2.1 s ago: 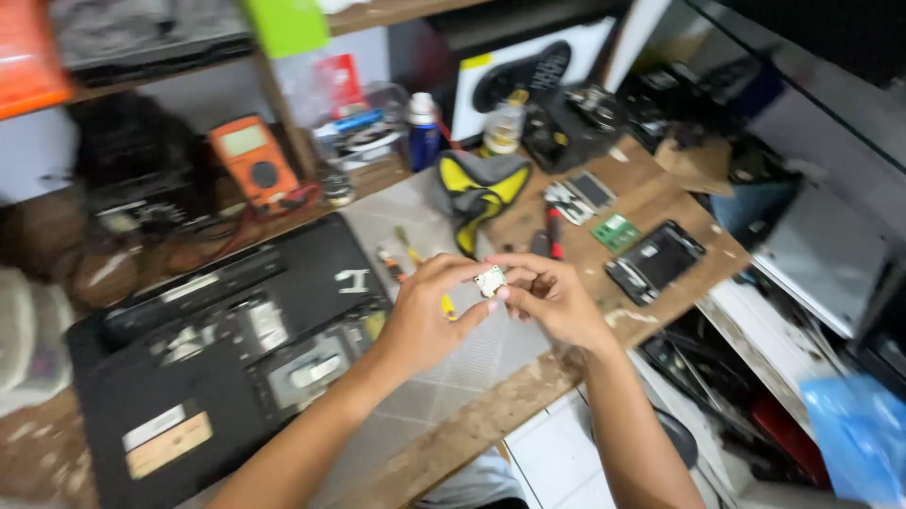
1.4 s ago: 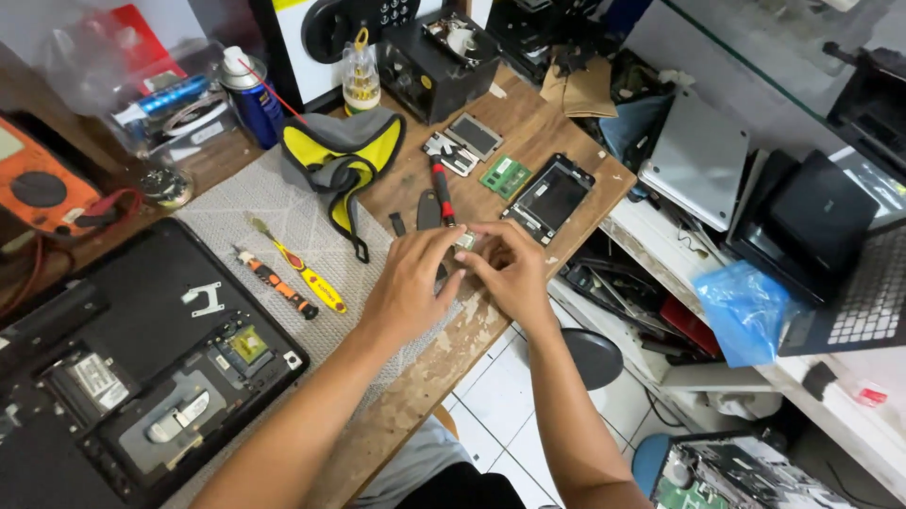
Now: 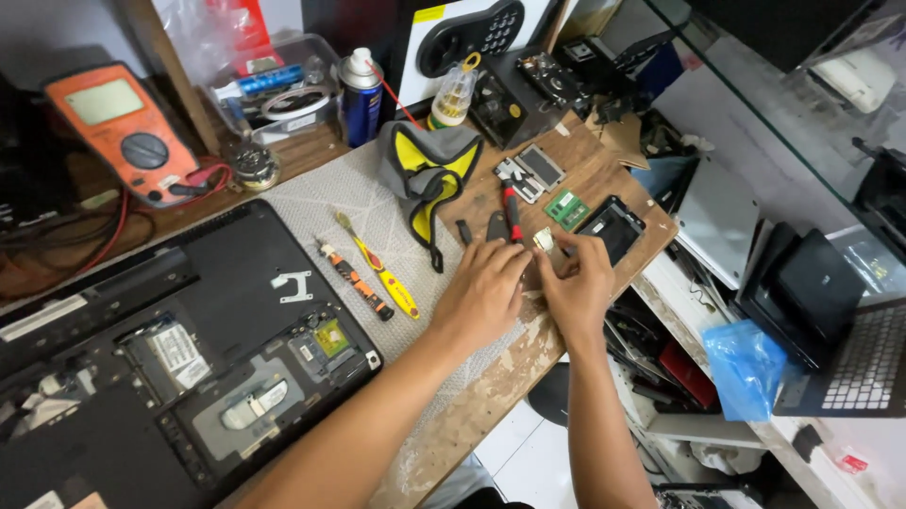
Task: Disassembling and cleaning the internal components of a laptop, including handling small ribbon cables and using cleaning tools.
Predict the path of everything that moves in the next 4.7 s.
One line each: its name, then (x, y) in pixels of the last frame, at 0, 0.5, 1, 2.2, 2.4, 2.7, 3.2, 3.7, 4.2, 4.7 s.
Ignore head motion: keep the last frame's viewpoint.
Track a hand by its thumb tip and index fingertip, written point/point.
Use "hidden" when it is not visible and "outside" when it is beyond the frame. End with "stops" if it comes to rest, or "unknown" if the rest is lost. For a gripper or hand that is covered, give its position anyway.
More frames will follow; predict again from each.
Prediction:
small wireless card with white label: (544, 239) (557, 195) (551, 205) (506, 257) (515, 259) (527, 261) (600, 236) stops
left hand: (519, 287)/(531, 256) (518, 290)/(526, 262) (525, 290)/(529, 264) (515, 265)/(518, 241) (528, 267)/(525, 249) (525, 261)/(525, 255) (522, 301)/(523, 269) (526, 297)/(526, 268) (397, 284)/(395, 278) (236, 275)/(229, 273)
right hand: (538, 250)/(558, 234) (541, 203)/(556, 184) (546, 216)/(558, 200) (509, 263)/(509, 254) (511, 263)/(515, 250) (520, 265)/(538, 242) (600, 238)/(616, 229) (589, 233)/(596, 227) (406, 265)/(393, 265) (284, 295)/(283, 262)

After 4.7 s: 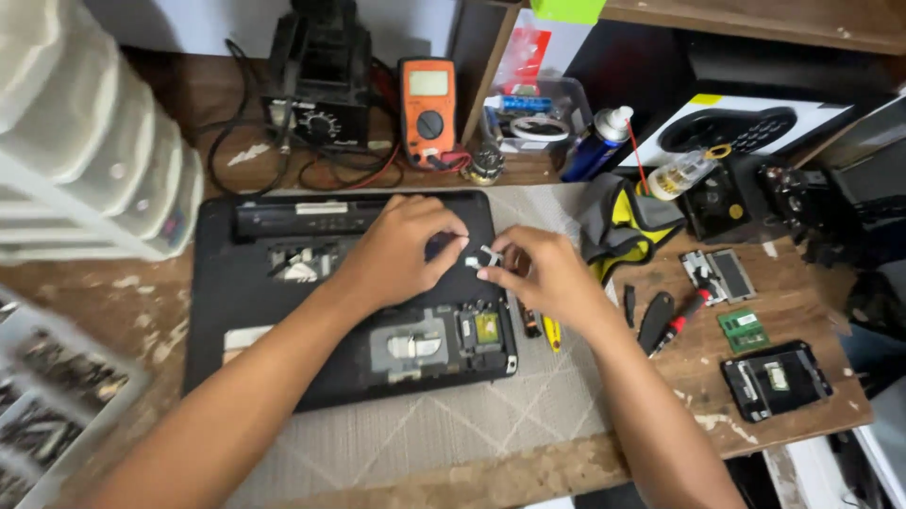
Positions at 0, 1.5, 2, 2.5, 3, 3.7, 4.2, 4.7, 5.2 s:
small silver metal bracket: (486, 259) (493, 258) (482, 243) (547, 221) (533, 243) (543, 240) (537, 249) stops
grey and yellow cleaning cloth: (627, 226) (627, 226) (625, 211) (618, 219) (598, 217) (589, 216) (603, 220) (591, 215) (606, 216)
left hand: (463, 243)/(460, 239) (475, 266)/(501, 243) (478, 246)/(510, 226) (542, 223)/(548, 206) (535, 249)/(540, 230) (534, 245)/(543, 229) (541, 252)/(545, 234) stops
right hand: (482, 276)/(494, 249) (502, 254)/(506, 255) (602, 209)/(612, 218) (580, 228)/(572, 236) (555, 249)/(575, 240) (602, 215)/(620, 209) (549, 241)/(552, 232) (598, 212)/(606, 209) (553, 245)/(555, 240)

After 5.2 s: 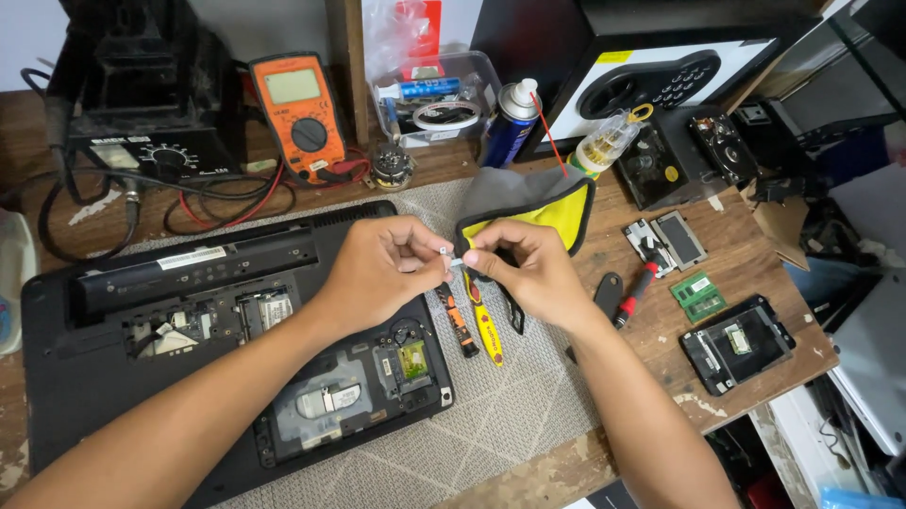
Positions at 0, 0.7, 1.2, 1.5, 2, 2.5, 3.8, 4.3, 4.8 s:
small silver metal bracket: (454, 262) (453, 252) (453, 241) (448, 239) (457, 247) (442, 236) (447, 250) (446, 248) (445, 243)
grey and yellow cleaning cloth: (527, 209) (526, 213) (528, 207) (526, 210) (524, 212) (501, 221) (513, 215) stops
left hand: (450, 272)/(451, 248) (446, 266)/(448, 247) (445, 263)/(443, 248) (441, 259)/(433, 246) (446, 270)/(455, 232) (437, 256)/(444, 221) (454, 267)/(450, 250) stops
right hand: (464, 258)/(465, 253) (466, 257)/(457, 257) (493, 217)/(483, 223) (475, 239)/(471, 242) (460, 258)/(453, 254) (521, 215)/(508, 215) (460, 261)/(491, 243) (462, 260)/(496, 245) (465, 243)/(498, 239)

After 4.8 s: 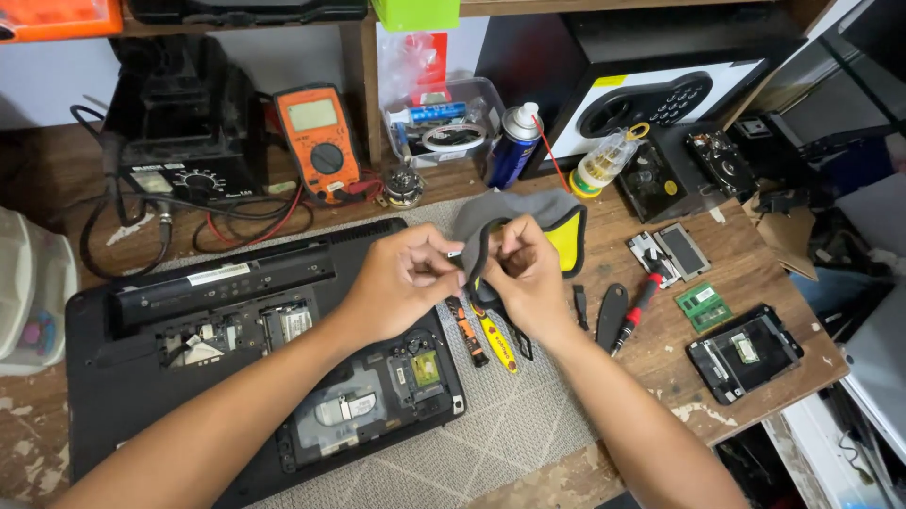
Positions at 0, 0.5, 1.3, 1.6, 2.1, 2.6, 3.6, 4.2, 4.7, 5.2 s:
small silver metal bracket: (454, 256) (456, 252) (439, 255) (449, 257) (452, 260) (441, 234) (460, 267) (463, 263) (457, 248) (460, 256)
left hand: (466, 285)/(461, 261) (456, 274)/(459, 247) (456, 262)/(444, 248) (459, 266)/(461, 254) (456, 267)/(454, 237) (431, 241)/(417, 223) (463, 274)/(444, 239) (465, 272)/(449, 230) (460, 266)/(437, 231) (454, 263)/(447, 252)
right hand: (473, 256)/(504, 252) (473, 270)/(505, 257) (477, 258)/(503, 239) (472, 263)/(497, 244) (474, 263)/(508, 253) (482, 259)/(518, 254) (466, 266)/(505, 234) (480, 245)/(525, 242) (473, 256)/(508, 220) (515, 228)/(538, 199)

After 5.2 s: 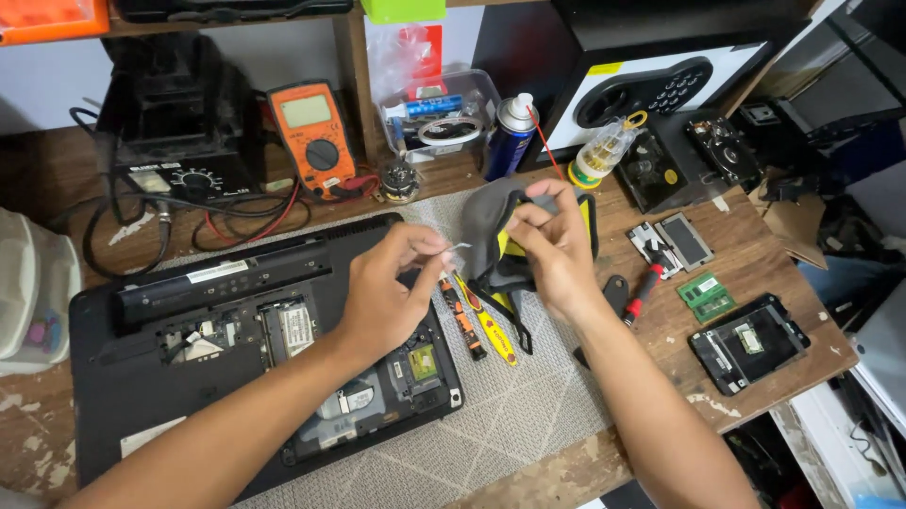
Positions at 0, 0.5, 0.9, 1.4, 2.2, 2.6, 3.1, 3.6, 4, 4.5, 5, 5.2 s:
grey and yellow cleaning cloth: (518, 230) (522, 228) (519, 227) (521, 229) (524, 227) (535, 245) (541, 252) (544, 249) (543, 247) (551, 256) stops
left hand: (448, 256)/(441, 245) (450, 259)/(448, 233) (447, 263)/(443, 230) (442, 261)/(434, 217) (442, 254)/(439, 229) (454, 265)/(457, 244) (453, 263)/(458, 244) (453, 263)/(456, 242) (453, 261)/(453, 241) (450, 262)/(453, 239) (449, 259)/(456, 234) (453, 262)/(453, 245)
right hand: (511, 220)/(533, 191) (477, 261)/(494, 213) (464, 264)/(486, 222) (494, 232)/(520, 196) (472, 259)/(483, 256) (465, 269)/(485, 261) (471, 264)/(491, 257) (470, 262)/(488, 256) (473, 256)/(490, 255) (501, 227)/(517, 231) (482, 254)/(496, 245) (472, 256)/(480, 236)

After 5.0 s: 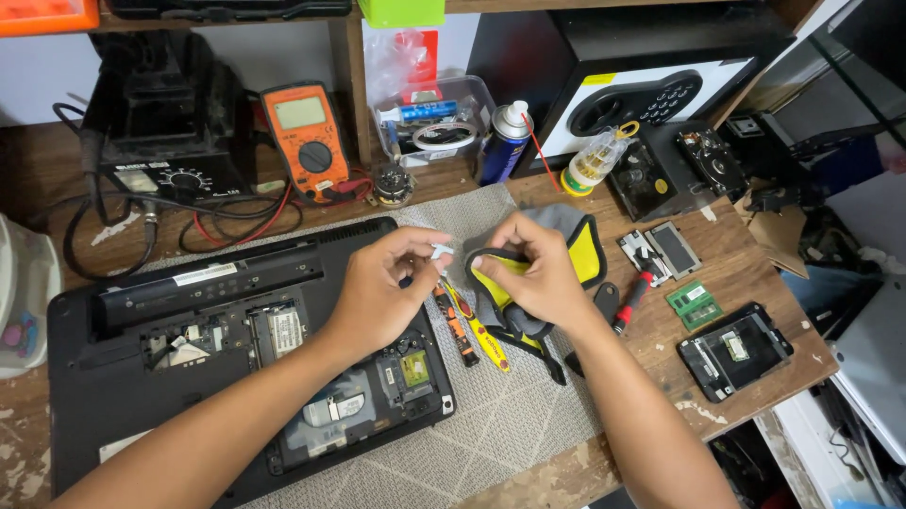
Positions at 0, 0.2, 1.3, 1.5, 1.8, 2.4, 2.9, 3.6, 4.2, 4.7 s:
left hand: (443, 265)/(451, 240) (447, 268)/(447, 251) (452, 280)/(456, 262) (451, 279)/(457, 264) (450, 275)/(458, 258) (453, 271)/(459, 254) (442, 258)/(439, 239) (453, 290)/(461, 250) (444, 275)/(434, 235) (446, 284)/(449, 232)
right hand: (476, 260)/(490, 252) (466, 262)/(475, 242) (462, 264)/(473, 256) (463, 267)/(471, 256) (462, 266)/(473, 257) (464, 266)/(475, 255) (478, 270)/(487, 260) (464, 275)/(472, 260) (466, 267)/(479, 256) (453, 266)/(473, 262)

